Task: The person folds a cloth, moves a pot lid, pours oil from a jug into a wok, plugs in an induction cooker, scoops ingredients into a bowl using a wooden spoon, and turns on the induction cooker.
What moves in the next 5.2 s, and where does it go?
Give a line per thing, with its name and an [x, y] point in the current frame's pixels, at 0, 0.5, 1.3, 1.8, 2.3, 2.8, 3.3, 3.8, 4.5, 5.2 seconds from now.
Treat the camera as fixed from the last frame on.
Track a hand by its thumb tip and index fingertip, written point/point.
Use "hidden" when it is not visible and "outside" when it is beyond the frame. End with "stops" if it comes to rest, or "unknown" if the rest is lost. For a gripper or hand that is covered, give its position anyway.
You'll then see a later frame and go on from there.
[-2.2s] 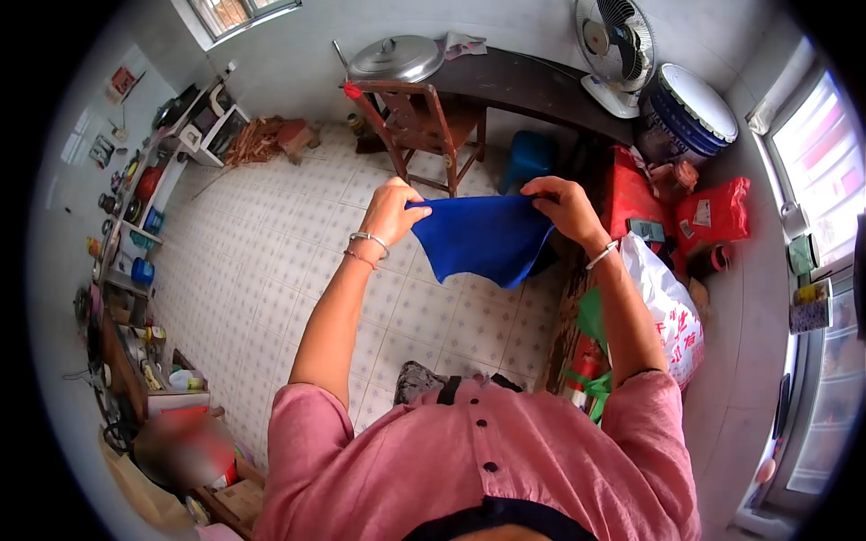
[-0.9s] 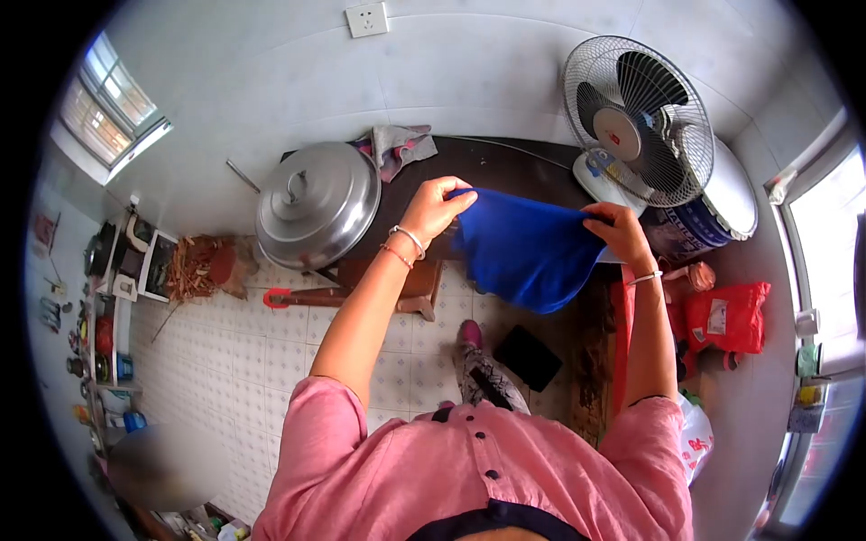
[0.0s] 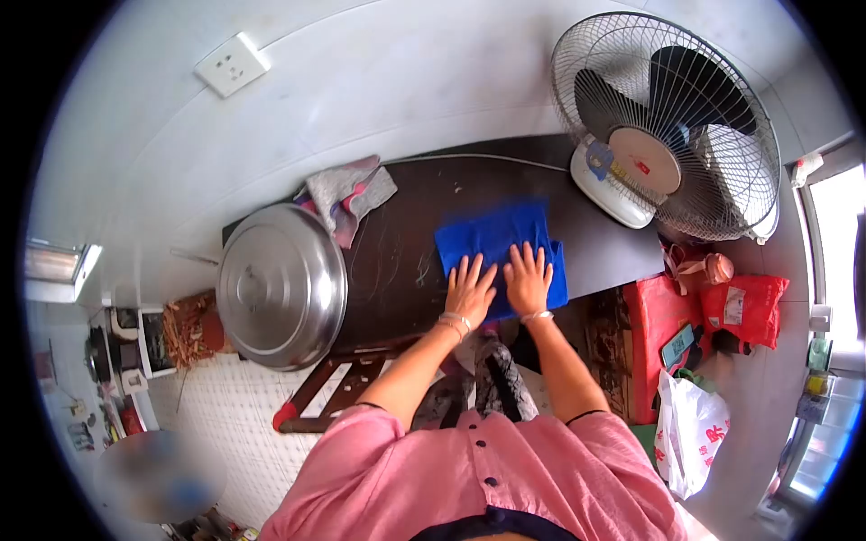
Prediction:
blue cloth: [501, 252] [525, 209] [463, 193] [493, 252] [579, 244] [473, 233] [430, 253] stops
large steel pot lid: [280, 287] [280, 287] [280, 287] [280, 287] [280, 287] [280, 287] [280, 287] [278, 293] [264, 295] [559, 435]
left hand: [492, 292]/[494, 265] [523, 216]/[524, 194] [454, 211]/[449, 187] [496, 283]/[485, 255] [580, 261]/[581, 238] [466, 259]/[457, 231] [271, 293]/[250, 282] [247, 294]/[240, 291] [214, 297]/[215, 290] [572, 448]/[576, 429]
right hand: [508, 267]/[516, 246] [532, 198]/[538, 179] [457, 190]/[461, 168] [498, 258]/[497, 237] [589, 245]/[594, 226] [466, 231]/[467, 208] [350, 282]/[340, 263] [329, 301]/[335, 273] [337, 302]/[349, 266] [629, 445]/[647, 429]

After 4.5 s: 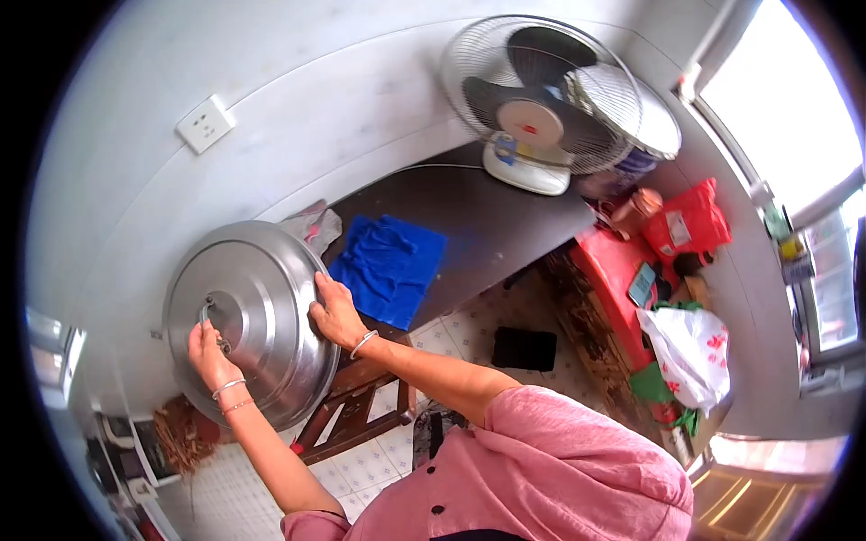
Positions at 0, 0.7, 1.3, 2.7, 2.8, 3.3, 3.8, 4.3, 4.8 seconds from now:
large steel pot lid: [249, 325] [517, 331] [678, 398] [712, 398] [710, 390] [696, 368] [694, 366] [700, 361] [700, 361]
left hand: [205, 322]/[205, 319] [553, 334]/[546, 316] [725, 416]/[728, 404] [753, 404]/[750, 394] [751, 397]/[748, 387] [735, 372]/[732, 362] [722, 374]/[722, 361] [704, 355]/[699, 336] [559, 340]/[536, 321]
right hand: [315, 304]/[319, 273] [621, 348]/[630, 328] [716, 446]/[723, 436] [736, 436]/[737, 432] [736, 427]/[736, 423] [728, 396]/[728, 393] [728, 382]/[733, 376] [707, 343]/[713, 330] [588, 327]/[588, 308]

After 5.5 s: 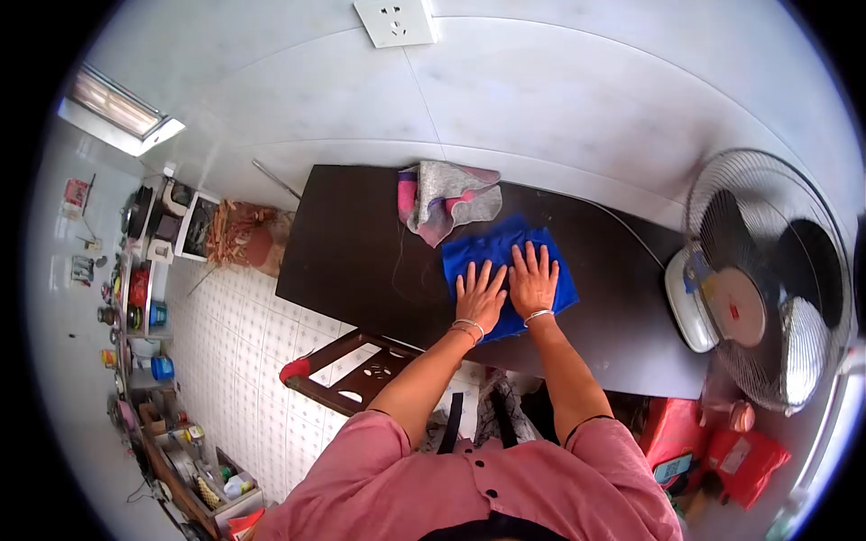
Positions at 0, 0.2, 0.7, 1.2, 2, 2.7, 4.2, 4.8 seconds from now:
blue cloth: [507, 275] [512, 238] [478, 259] [366, 243] [374, 206] [313, 252] [619, 341] [656, 355]
left hand: [502, 292]/[501, 266] [508, 249]/[506, 223] [463, 280]/[467, 254] [362, 253]/[357, 230] [358, 222]/[356, 202] [298, 270]/[292, 252] [613, 365]/[628, 343] [647, 380]/[662, 359]
right hand: [513, 268]/[518, 247] [517, 224]/[522, 204] [474, 263]/[484, 242] [361, 234]/[360, 214] [368, 207]/[372, 189] [293, 254]/[290, 237] [634, 358]/[647, 343] [673, 400]/[686, 391]

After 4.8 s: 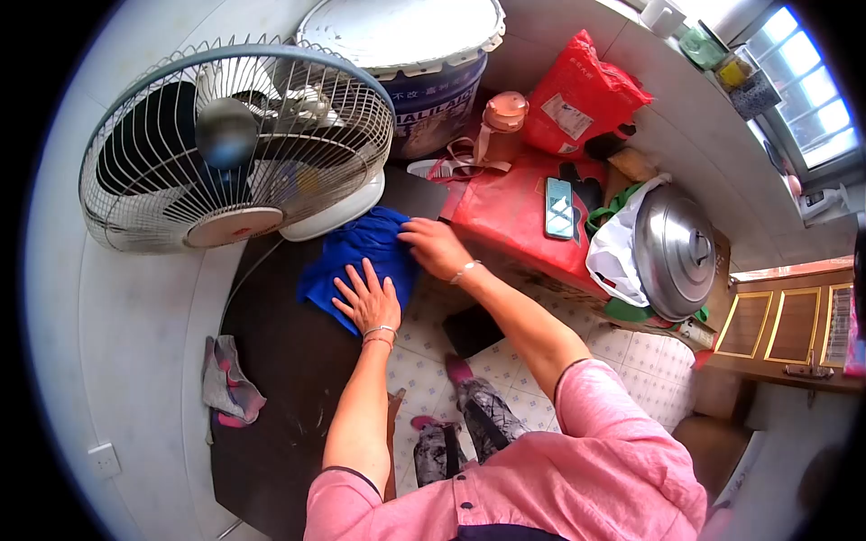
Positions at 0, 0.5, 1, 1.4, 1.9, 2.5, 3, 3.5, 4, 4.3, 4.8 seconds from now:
blue cloth: [363, 264] [373, 260] [369, 260] [363, 260] [353, 269] [292, 424] [258, 502] [292, 532] [283, 463] [287, 499] outside
left hand: [387, 281]/[365, 260] [387, 279]/[365, 257] [387, 280]/[365, 258] [386, 280]/[363, 259] [374, 286]/[357, 267] [310, 441]/[287, 427] [275, 511]/[260, 508] outside [311, 476]/[291, 468] [299, 511]/[290, 504] outside
right hand: [414, 251]/[401, 236] [543, 207]/[572, 195] [546, 206]/[576, 193] [399, 264]/[385, 248] [366, 272]/[352, 255] [297, 429]/[278, 416] [263, 508]/[248, 505] [295, 538]/[291, 537] [303, 465]/[285, 461] [303, 500]/[287, 496] outside

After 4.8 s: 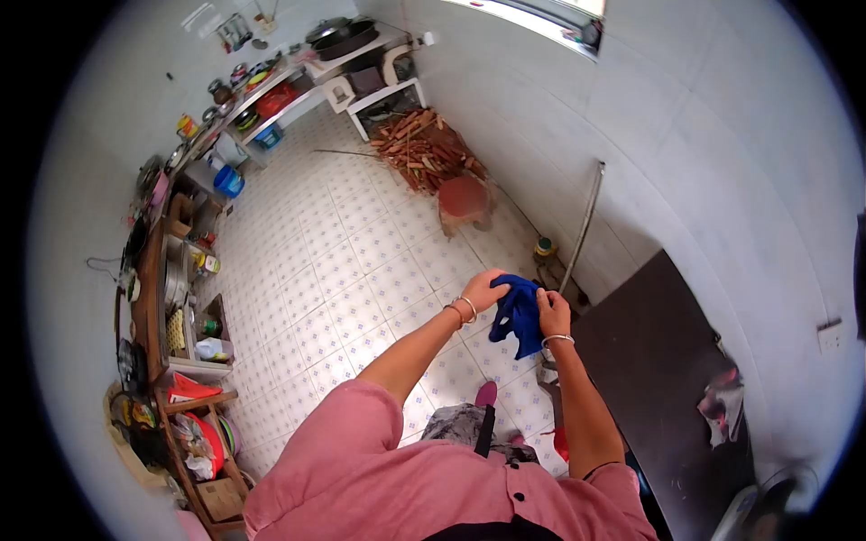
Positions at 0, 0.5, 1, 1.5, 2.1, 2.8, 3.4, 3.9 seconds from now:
blue cloth: [518, 312] [433, 295] [289, 229] [265, 163] [244, 152] [190, 182] [161, 211] [155, 226]
left hand: [508, 285]/[508, 278] [397, 274]/[407, 270] [276, 202]/[288, 201] [257, 156]/[264, 150] [235, 145]/[236, 146] [183, 197]/[186, 196] [157, 213]/[162, 210] [149, 230]/[153, 227]
right hand: [539, 289]/[540, 297] [460, 253]/[461, 267] [287, 214]/[291, 217] [264, 163]/[266, 155] [250, 153]/[250, 153] [185, 175]/[189, 174] [155, 208]/[158, 213] [150, 222]/[155, 220]

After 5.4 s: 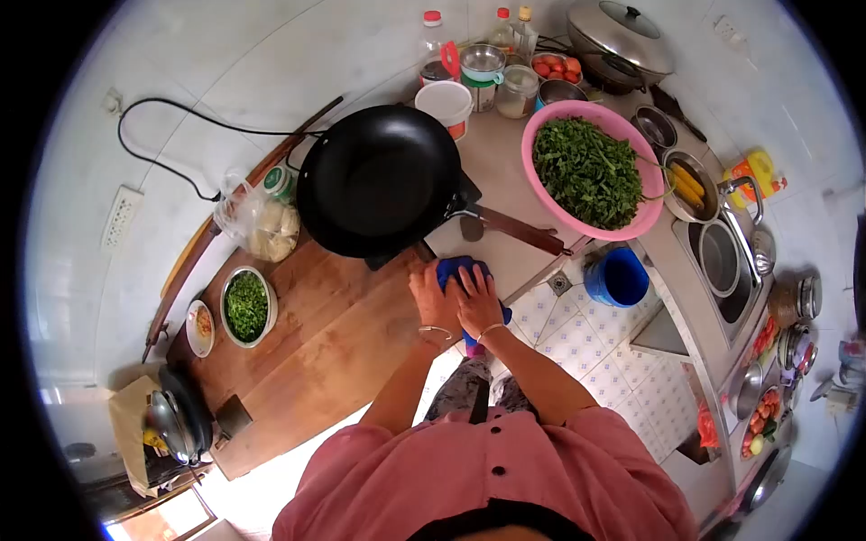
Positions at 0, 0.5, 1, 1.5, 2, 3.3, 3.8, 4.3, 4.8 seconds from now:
blue cloth: [467, 288] [449, 288] [490, 302] [496, 220] [506, 219] [505, 214] [504, 210] [516, 211] [516, 211]
long metal spoon: [476, 230] [511, 232] [518, 234] [459, 245] [444, 261] [400, 310] [350, 311] stops
left hand: [445, 276]/[432, 263] [514, 230]/[511, 230] [509, 230]/[502, 226] [476, 247]/[480, 249] [461, 258]/[458, 253] [401, 298]/[400, 296] [356, 286]/[344, 274] [379, 269]/[373, 258] [376, 272]/[366, 259]
right hand: [456, 303]/[456, 278] [462, 295]/[454, 274] [502, 273]/[499, 262] [505, 203]/[504, 182] [508, 215]/[505, 194] [515, 201]/[500, 179] [492, 183]/[483, 167] [471, 179]/[466, 176] [471, 185]/[470, 181]

